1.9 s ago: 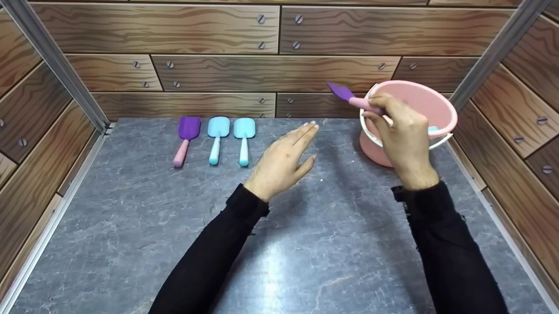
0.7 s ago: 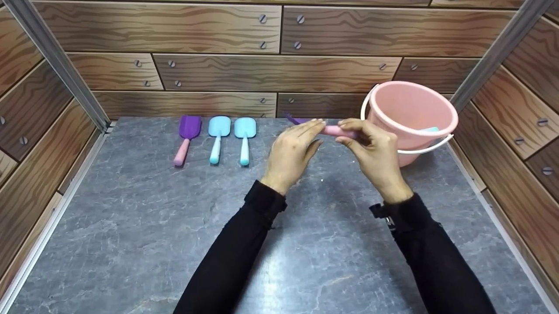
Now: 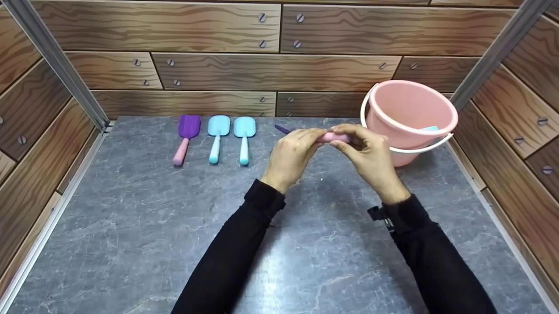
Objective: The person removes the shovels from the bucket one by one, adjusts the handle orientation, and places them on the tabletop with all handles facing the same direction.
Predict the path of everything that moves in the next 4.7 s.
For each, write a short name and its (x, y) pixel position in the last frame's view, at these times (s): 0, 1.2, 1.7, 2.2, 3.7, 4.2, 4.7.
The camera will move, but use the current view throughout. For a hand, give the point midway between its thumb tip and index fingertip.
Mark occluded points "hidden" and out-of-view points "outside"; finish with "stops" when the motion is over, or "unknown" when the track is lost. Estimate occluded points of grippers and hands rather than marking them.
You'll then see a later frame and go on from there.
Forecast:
purple shovel with pink handle: (321, 137) (300, 132) (291, 129) (288, 127) (275, 135) stops
left hand: (332, 143) (306, 139) (297, 137) (297, 130) (288, 159) stops
right hand: (339, 143) (330, 161) (326, 168) (324, 171) (324, 178) stops

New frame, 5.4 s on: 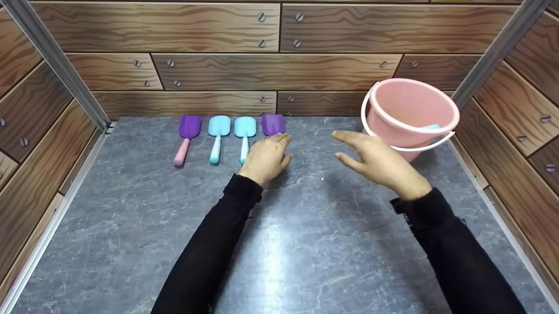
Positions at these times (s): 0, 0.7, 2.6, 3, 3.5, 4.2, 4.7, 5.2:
light blue pointed trowel: (431, 127) (431, 127) hidden hidden hidden (412, 121) (409, 117) (413, 116)
left hand: (299, 151) (307, 152) (337, 177) stops
right hand: (340, 149) (366, 120) unknown

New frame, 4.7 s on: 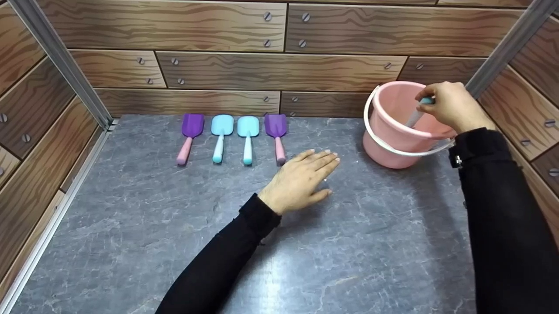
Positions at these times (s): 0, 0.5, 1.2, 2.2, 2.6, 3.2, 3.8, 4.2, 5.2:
light blue pointed trowel: (413, 120) (418, 118) (421, 103) (421, 81) (413, 83) (386, 93) (363, 108) (347, 118) (321, 139)
right hand: (420, 110) (426, 104) (436, 90) (440, 73) (434, 77) (406, 96) (381, 116) (364, 127) (333, 149)

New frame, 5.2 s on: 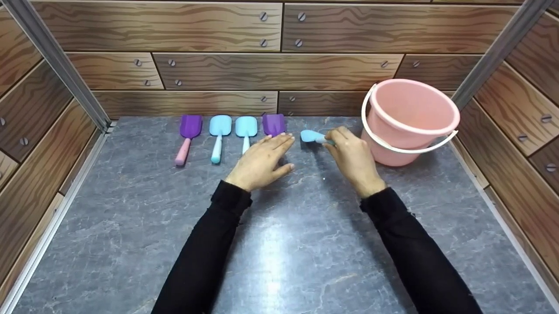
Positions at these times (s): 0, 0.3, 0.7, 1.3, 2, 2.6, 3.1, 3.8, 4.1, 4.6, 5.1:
light blue pointed trowel: (319, 138) (317, 140) (311, 141) (309, 137) stops
right hand: (331, 147) (328, 151) (325, 155) (322, 158) (316, 163) (321, 144) (334, 126) (363, 107) (377, 102) (396, 107) (404, 120)

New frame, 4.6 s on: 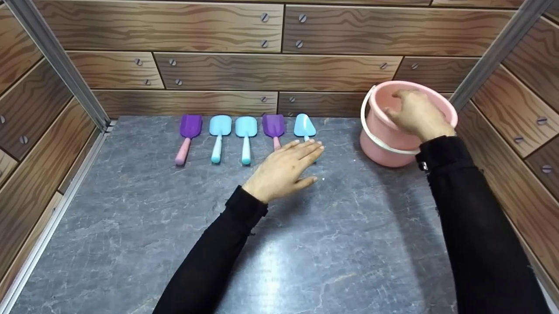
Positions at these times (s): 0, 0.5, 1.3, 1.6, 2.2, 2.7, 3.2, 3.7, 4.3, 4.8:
green shovel with orange handle: hidden hidden hidden hidden hidden (393, 112) (397, 108) (401, 101) (406, 89) (400, 82)
right hand: (395, 108) (403, 121) (395, 135) (392, 127) (399, 118) (398, 115) (406, 107) (411, 99) (413, 91) (412, 88)

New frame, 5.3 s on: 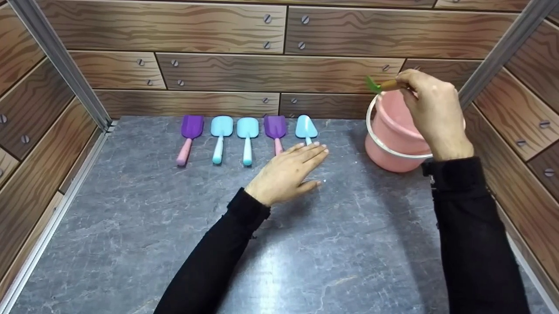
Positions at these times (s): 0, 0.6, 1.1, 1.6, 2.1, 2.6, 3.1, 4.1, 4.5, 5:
green shovel with orange handle: (386, 86) (365, 95) (347, 105) (334, 117) (319, 128) (309, 139) (305, 145) (294, 151) (281, 152) (265, 161)
left hand: (331, 171) (329, 166) (323, 157) (319, 150) (315, 145) (314, 146) (316, 149) (302, 157) (291, 158) (276, 168)
right hand: (402, 90) (384, 103) (369, 116) (358, 130) (343, 141) (329, 150) (322, 154) (315, 160) (313, 162) (302, 176)

